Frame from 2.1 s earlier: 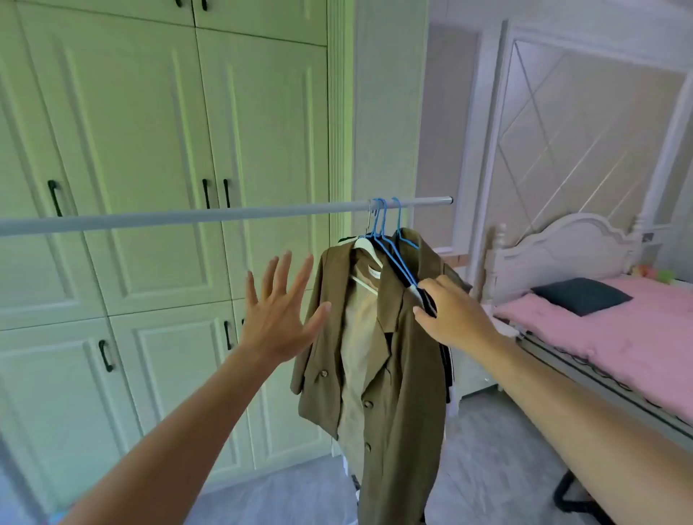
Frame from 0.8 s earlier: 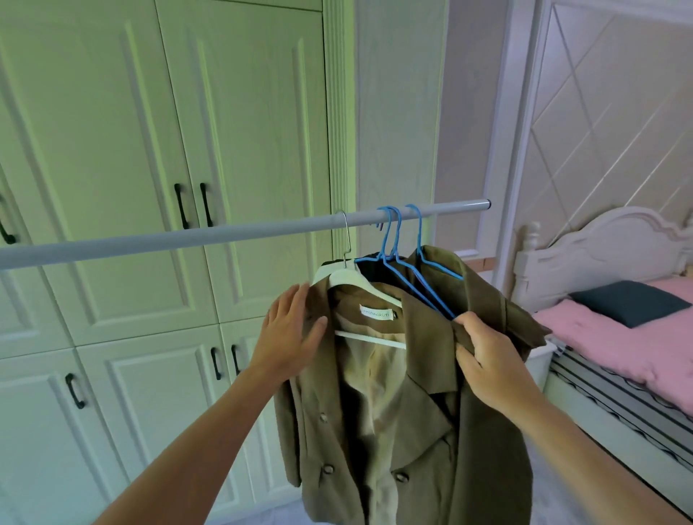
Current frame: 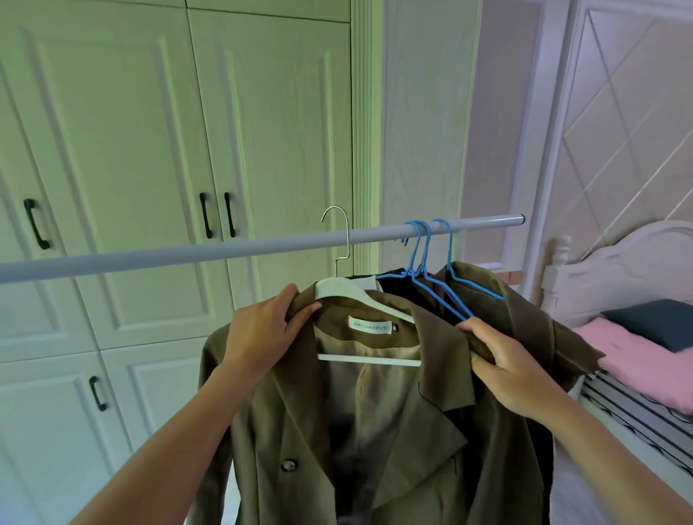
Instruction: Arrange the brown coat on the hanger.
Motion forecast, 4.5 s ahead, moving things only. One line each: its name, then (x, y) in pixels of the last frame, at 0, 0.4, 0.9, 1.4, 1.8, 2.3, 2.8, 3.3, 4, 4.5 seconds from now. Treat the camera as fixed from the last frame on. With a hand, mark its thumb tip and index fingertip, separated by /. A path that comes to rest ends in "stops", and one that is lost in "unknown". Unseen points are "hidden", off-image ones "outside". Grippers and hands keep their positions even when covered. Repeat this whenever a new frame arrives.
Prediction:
brown coat on white hanger: (368, 417) (350, 440) (313, 475) (239, 483) (235, 454) (256, 470) (289, 454) (265, 459) (272, 468) (288, 460)
left hand: (315, 302)/(292, 307) (300, 324)/(273, 329) (241, 363)/(230, 364) (187, 383)/(164, 390) (119, 356)/(108, 346) (125, 366)/(129, 354) (129, 361)/(122, 382) (97, 360)/(109, 378) (112, 373)/(128, 386) (155, 355)/(150, 363)
right hand: (459, 351)/(445, 339) (413, 354)/(446, 361) (366, 328)/(383, 356) (211, 395)/(228, 424) (290, 349)/(297, 339) (317, 362)/(351, 361) (367, 329)/(392, 328) (327, 364)/(344, 359) (329, 350)/(351, 355) (386, 401)/(369, 388)

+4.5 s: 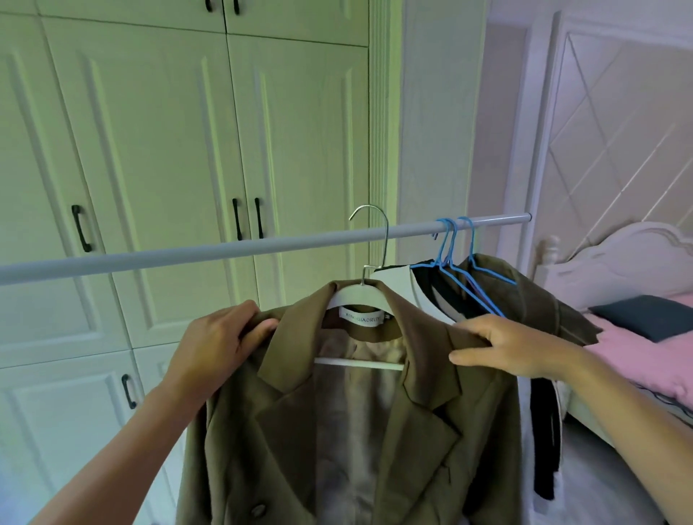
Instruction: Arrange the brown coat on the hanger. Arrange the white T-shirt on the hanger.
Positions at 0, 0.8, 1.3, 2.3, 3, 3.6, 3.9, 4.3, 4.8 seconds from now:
brown coat on white hanger: (355, 417) (435, 378) (425, 359) (420, 383) (432, 398) stops
white bear T-shirt on blue hanger: (526, 422) hidden hidden (480, 359) (537, 366) outside outside hidden outside
left hand: (272, 320)/(252, 332) (360, 291)/(361, 288) (369, 280)/(374, 284) (404, 285)/(399, 270) (429, 300)/(404, 269) (671, 322)/(653, 278) outside outside outside
right hand: (448, 353)/(431, 347) (552, 352)/(500, 332) (471, 346)/(453, 329) (473, 337)/(482, 333) (590, 305)/(629, 339) outside unknown

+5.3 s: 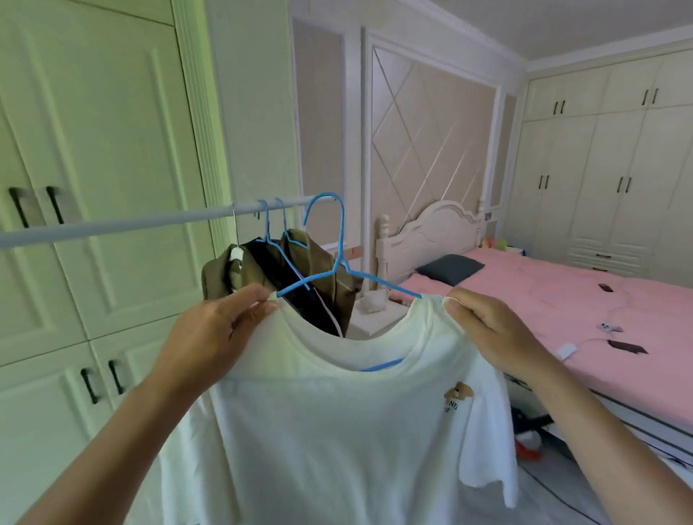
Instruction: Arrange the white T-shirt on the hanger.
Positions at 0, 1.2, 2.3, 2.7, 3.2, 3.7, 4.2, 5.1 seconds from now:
white bear T-shirt on blue hanger: (341, 428) (264, 477) (275, 461) (266, 461) (247, 465) (259, 452) (274, 436) (222, 336)
left hand: (271, 305)/(266, 305) (200, 328)/(200, 334) (203, 314)/(195, 324) (193, 312)/(185, 321) (175, 315)/(159, 334) (162, 312)/(144, 330) (168, 324)/(169, 337) (189, 254)/(194, 251)
right hand: (447, 302)/(467, 325) (352, 313)/(354, 329) (359, 304)/(367, 323) (368, 310)/(384, 327) (347, 312)/(362, 330) (362, 325)/(377, 344) (317, 337)/(345, 341) (241, 272)/(264, 284)

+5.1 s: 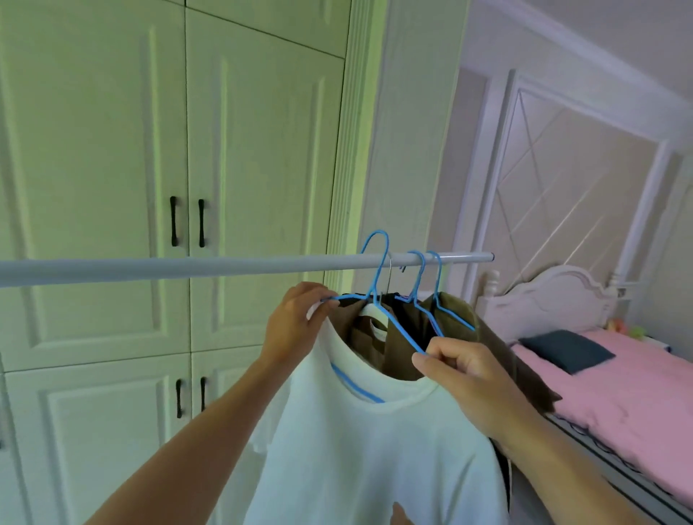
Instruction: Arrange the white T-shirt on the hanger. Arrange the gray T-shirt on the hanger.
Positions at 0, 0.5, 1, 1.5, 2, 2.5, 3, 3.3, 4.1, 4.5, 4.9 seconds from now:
white bear T-shirt on blue hanger: (374, 449) (327, 389) (356, 394) (400, 401) (478, 426) (528, 434) outside stops
gray T-shirt with black sleeves on blue hanger: hidden hidden (459, 421) (483, 425) (500, 424) (517, 428) (564, 410) (614, 426) (683, 459) (608, 451) (486, 516)
left hand: (330, 302)/(334, 297) (348, 296)/(360, 289) (349, 301)/(357, 301) (349, 306)/(351, 292) (372, 323)/(371, 303) (403, 325)/(401, 308) (457, 353)/(448, 355) (469, 324)/(460, 304) (542, 321)/(533, 345) (474, 303)/(464, 304) (311, 328)/(306, 330)
right hand: (411, 357)/(441, 383) (395, 349)/(423, 366) (421, 341)/(434, 357) (442, 341)/(451, 349) (446, 323)/(450, 336) (461, 329)/(461, 326) (510, 302)/(520, 312) (593, 325)/(601, 329) (688, 338)/(678, 353) (619, 307)/(607, 323) (503, 302)/(501, 319)

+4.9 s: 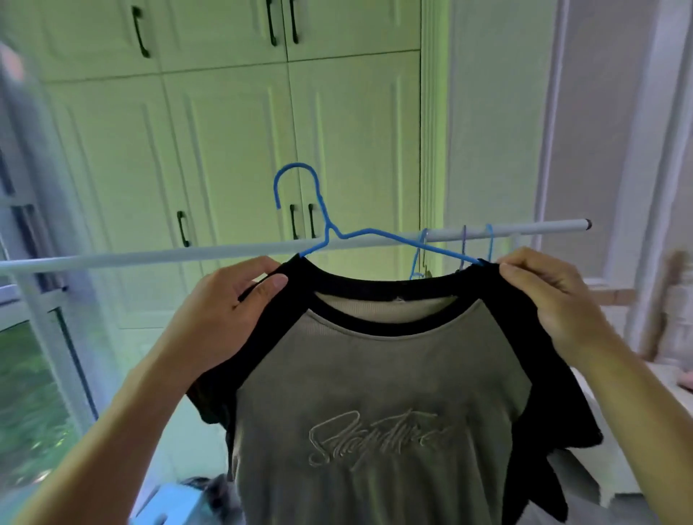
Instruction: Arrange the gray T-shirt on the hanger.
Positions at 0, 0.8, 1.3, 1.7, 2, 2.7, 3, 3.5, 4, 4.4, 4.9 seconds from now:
gray T-shirt with black sleeves on blue hanger: (384, 411) (203, 468) (221, 453) (243, 445) (267, 434) (277, 438) (290, 442) (371, 423) (421, 402) (426, 405) (428, 406)
left hand: (281, 276)/(288, 280) (136, 320)/(148, 328) (148, 320)/(145, 335) (153, 321)/(155, 333) (144, 328)/(139, 349) (222, 282)/(213, 300) (236, 287)/(228, 304) (337, 294)/(336, 274) (415, 279)/(424, 287) (428, 290)/(430, 303) (433, 294)/(428, 300)
right hand: (499, 266)/(496, 283) (317, 301)/(319, 321) (301, 292)/(302, 309) (323, 280)/(325, 298) (352, 276)/(351, 294) (374, 289)/(370, 308) (386, 317)/(403, 337) (448, 320)/(433, 329) (423, 312)/(443, 330) (427, 330)/(450, 351) (495, 330)/(495, 323)

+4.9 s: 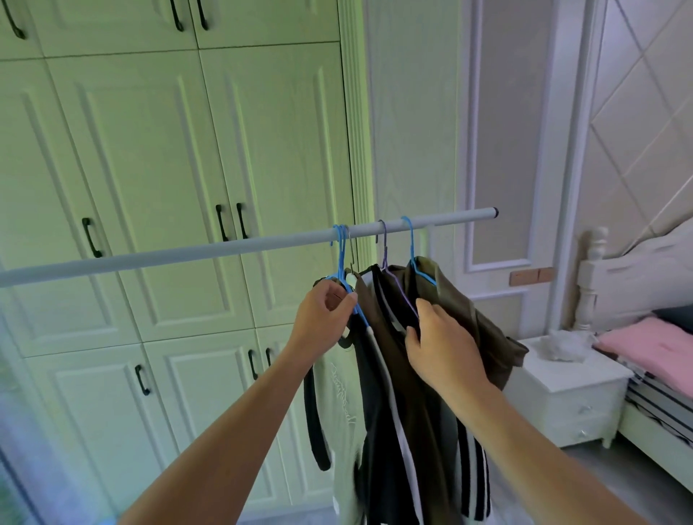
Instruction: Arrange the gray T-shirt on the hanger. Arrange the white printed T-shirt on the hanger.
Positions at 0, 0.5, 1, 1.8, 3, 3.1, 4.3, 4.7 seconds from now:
gray T-shirt with black sleeves on blue hanger: (352, 406) (351, 405) (361, 412) (339, 473) hidden hidden hidden hidden
white T-shirt with red letters on purple hanger: (460, 433) (466, 408) (507, 395) (652, 499) hidden hidden outside outside
left hand: (351, 291)/(348, 298) (349, 291)/(346, 296) (372, 274)/(372, 271) (399, 184)/(383, 214) outside outside (60, 318)/(32, 348) (58, 313)/(32, 344)
right hand: (411, 323)/(411, 315) (426, 298)/(432, 318) (509, 272)/(522, 296) outside (260, 288)/(263, 310) (239, 294)/(240, 316) (231, 299)/(231, 313) (248, 311)/(253, 331)

